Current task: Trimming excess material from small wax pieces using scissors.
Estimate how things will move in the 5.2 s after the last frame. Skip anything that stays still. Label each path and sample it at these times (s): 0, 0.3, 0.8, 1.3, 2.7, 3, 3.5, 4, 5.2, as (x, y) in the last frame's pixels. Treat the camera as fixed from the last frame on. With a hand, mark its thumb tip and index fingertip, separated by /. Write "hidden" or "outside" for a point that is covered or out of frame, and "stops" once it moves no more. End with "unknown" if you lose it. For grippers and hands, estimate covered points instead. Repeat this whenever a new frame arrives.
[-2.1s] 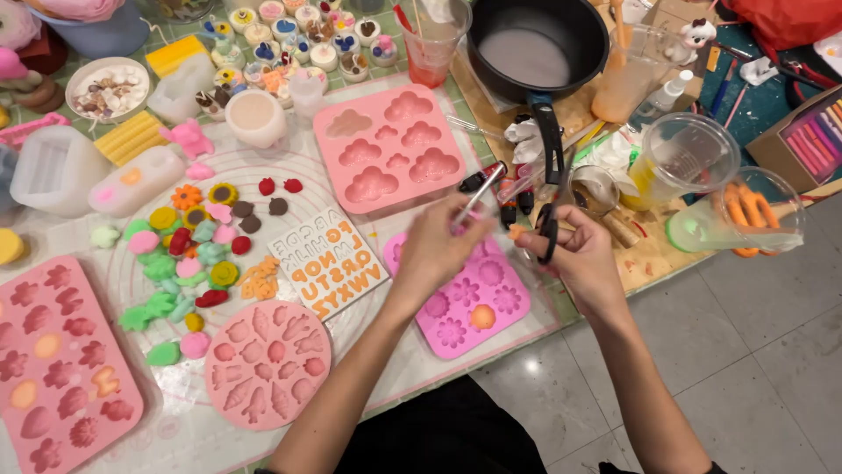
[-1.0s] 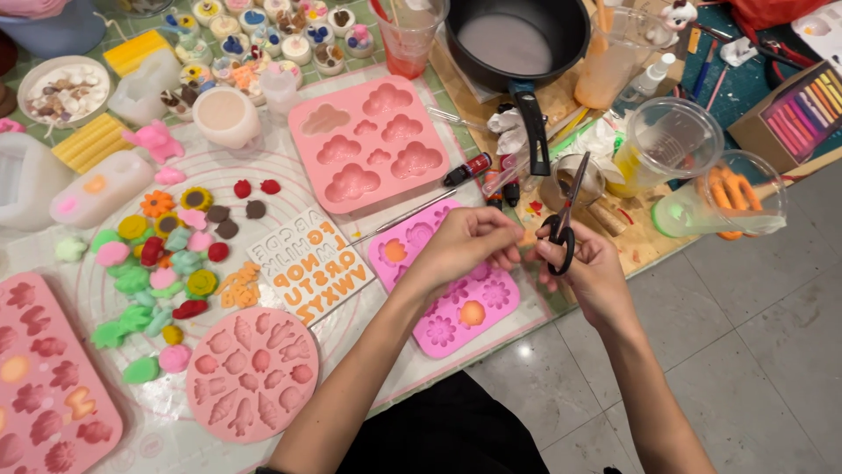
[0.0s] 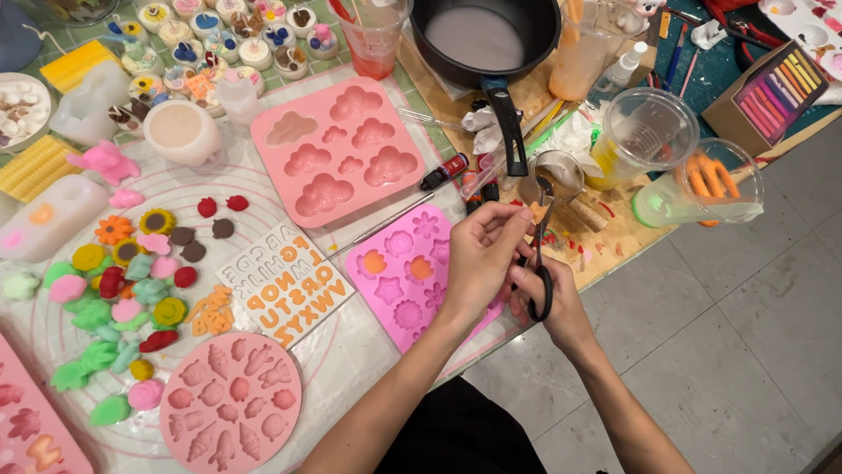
black-handled scissors: (538, 253) (540, 253) (547, 256) (551, 267) (541, 227) (548, 238) (553, 254) (542, 255) (538, 251)
small orange wax piece: (537, 211) (535, 212) (534, 220) (531, 218) (509, 232) (510, 231) (496, 206) stops
left hand: (525, 216)/(528, 216) (527, 218)/(529, 219) (524, 221)/(528, 220) (523, 217)/(528, 216) (504, 220)/(508, 214) (503, 220)/(507, 216) (480, 205)/(485, 194) stops
right hand: (515, 269)/(512, 284) (520, 266)/(515, 284) (530, 272)/(539, 298) (533, 285)/(541, 305) (516, 240)/(520, 229) (520, 243)/(524, 232) (543, 275)/(558, 280) (527, 282)/(553, 289) (520, 278)/(577, 284)

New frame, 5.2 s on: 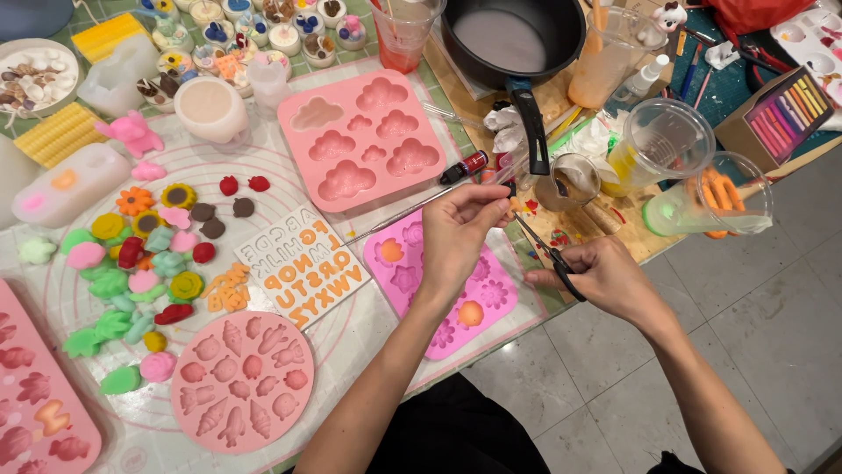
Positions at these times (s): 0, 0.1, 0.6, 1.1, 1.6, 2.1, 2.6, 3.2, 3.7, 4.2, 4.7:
black-handled scissors: (550, 254) (550, 254) (551, 255) (550, 252) (552, 252) (555, 257) (555, 256) (594, 207) (591, 223) (586, 227) (590, 208)
small orange wax piece: (512, 204) (512, 204) (511, 202) (511, 204) (510, 205) (512, 206) (511, 206) (523, 213) stops
left hand: (503, 201)/(507, 189) (502, 200)/(505, 189) (500, 198)/(502, 189) (500, 200)/(503, 190) (498, 200)/(504, 192) (502, 204)/(508, 193) (501, 205)/(506, 197) (510, 215)/(515, 205) (512, 216)/(518, 208) stops
right hand: (531, 279)/(586, 288) (531, 278)/(591, 286) (531, 277)/(587, 286) (530, 275)/(575, 288) (532, 274)/(590, 285) (537, 279)/(585, 296) (537, 280)/(588, 297) (544, 228)/(540, 215) (535, 230)/(537, 219) (531, 226)/(532, 216) (532, 222)/(530, 220)

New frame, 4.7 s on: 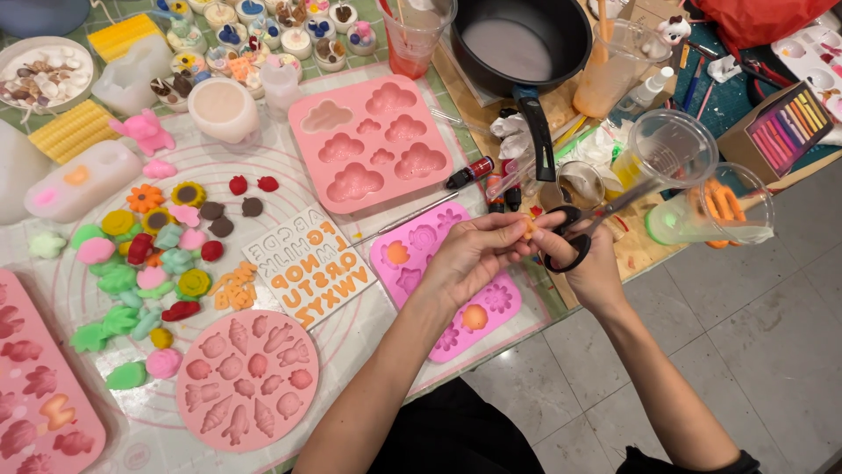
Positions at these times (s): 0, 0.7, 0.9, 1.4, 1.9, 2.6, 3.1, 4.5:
black-handled scissors: (595, 219) (594, 214) (602, 218) (586, 221) (615, 236) (612, 227) (610, 228) (611, 241)
left hand: (515, 225)/(525, 221) (535, 233)/(540, 225) (532, 231)/(538, 228) (527, 233)/(535, 227) (523, 231)/(531, 223) (532, 223)/(535, 218) stops
right hand: (538, 231)/(535, 229) (546, 233)/(543, 229) (547, 234)/(544, 230) (551, 231)/(549, 229) (553, 237)/(549, 224) (553, 229)/(544, 226) (545, 227)/(543, 223) (548, 233)/(553, 228)

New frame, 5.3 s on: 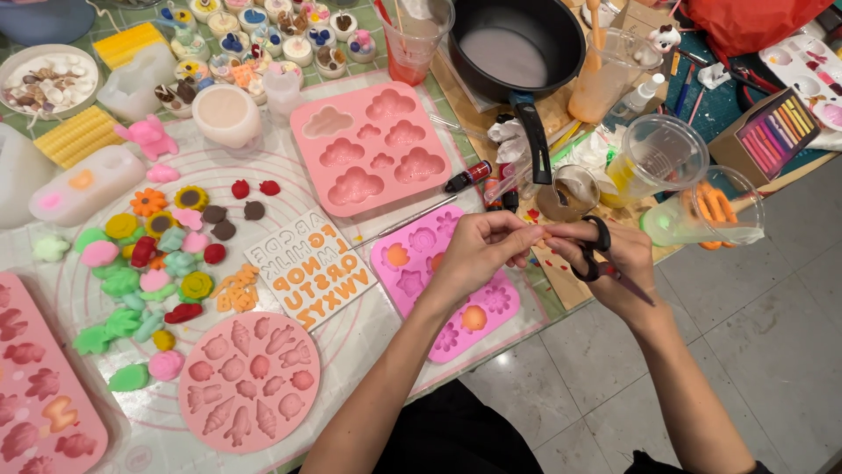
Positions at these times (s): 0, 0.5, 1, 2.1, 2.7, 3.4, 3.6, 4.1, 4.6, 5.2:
black-handled scissors: (608, 266) (597, 261) (552, 262) (564, 270) (569, 271) (613, 248) (627, 240) (580, 249) (557, 266) (556, 267)
small orange wax piece: (543, 233) (545, 220) (536, 219) hidden (546, 236) (555, 256) (558, 243) (531, 216) stops
left hand: (534, 231)/(539, 237) (541, 233)/(544, 228) (529, 223)/(532, 224) (534, 228)/(530, 229) (550, 241)/(547, 235) (554, 263)/(545, 262) (549, 236)/(553, 236) (522, 216)/(530, 213) (511, 204)/(521, 206) (517, 208)/(526, 211)
right hand: (550, 245)/(553, 229) (555, 227)/(561, 215) (553, 277)/(532, 303) (548, 277)/(556, 311) (541, 292)/(593, 307) (565, 264)/(557, 262) (566, 253)/(558, 252) (563, 263)/(561, 269) (549, 296)/(560, 299) (551, 296)/(559, 305)

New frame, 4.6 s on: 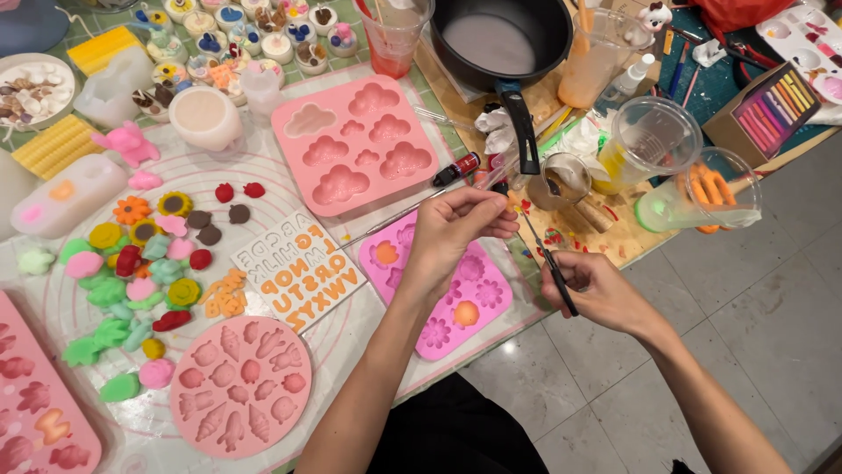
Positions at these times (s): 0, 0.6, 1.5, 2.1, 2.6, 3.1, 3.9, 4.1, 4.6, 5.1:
black-handled scissors: (547, 259) (547, 260) (548, 261) (550, 259) (551, 260) (550, 259) (590, 220) (592, 222) (593, 205) (591, 209)
small orange wax piece: (510, 207) (513, 210) (509, 209) (509, 212) (509, 212) (512, 212) (529, 220) (530, 220) (529, 220) (530, 226)
left hand: (495, 199)/(506, 200) (501, 203)/(511, 205) (494, 200)/(505, 205) (496, 203)/(507, 210) (496, 204)/(508, 211) (497, 205)/(512, 206) (516, 218)/(523, 218) (514, 219)/(522, 221) (517, 220)/(524, 216) (517, 225)/(527, 223)
right hand: (540, 290)/(552, 293) (542, 290)/(550, 298) (542, 292)/(558, 308) (544, 292)/(577, 304) (548, 289)/(583, 304) (544, 296)/(566, 305) (543, 230)/(539, 225) (542, 232)/(540, 223) (541, 223)/(531, 232) (541, 227)/(531, 233)

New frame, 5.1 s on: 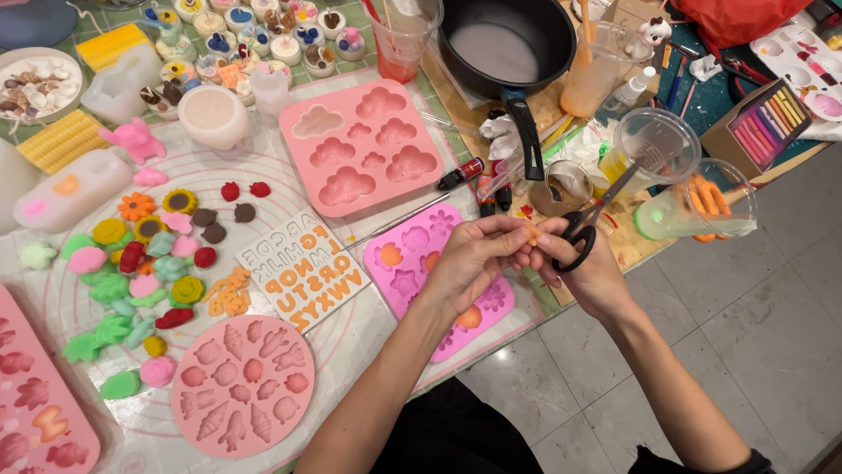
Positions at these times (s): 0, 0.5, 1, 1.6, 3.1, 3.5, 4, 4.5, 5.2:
black-handled scissors: (592, 217) (597, 220) (596, 233) (592, 227) (592, 227) (580, 233) (596, 222) (585, 263) (598, 246)
small orange wax piece: (533, 233) (530, 226) (533, 227) (537, 228) (524, 218) (523, 220) (528, 220) (531, 230) (526, 221)
left hand: (520, 232)/(530, 230) (523, 227)/(532, 211) (526, 227)/(538, 216) (528, 229)/(535, 223) (515, 219)/(517, 213) (514, 221)/(515, 215) (515, 220)/(519, 214) (518, 224)/(528, 221) (518, 224)/(512, 198)
right hand: (543, 234)/(533, 240) (543, 230)/(530, 227) (542, 235)/(537, 227) (540, 236)/(541, 226) (533, 230)/(530, 217) (530, 231)/(527, 220) (541, 225)/(531, 224) (537, 238)/(539, 222) (544, 224)/(538, 215)

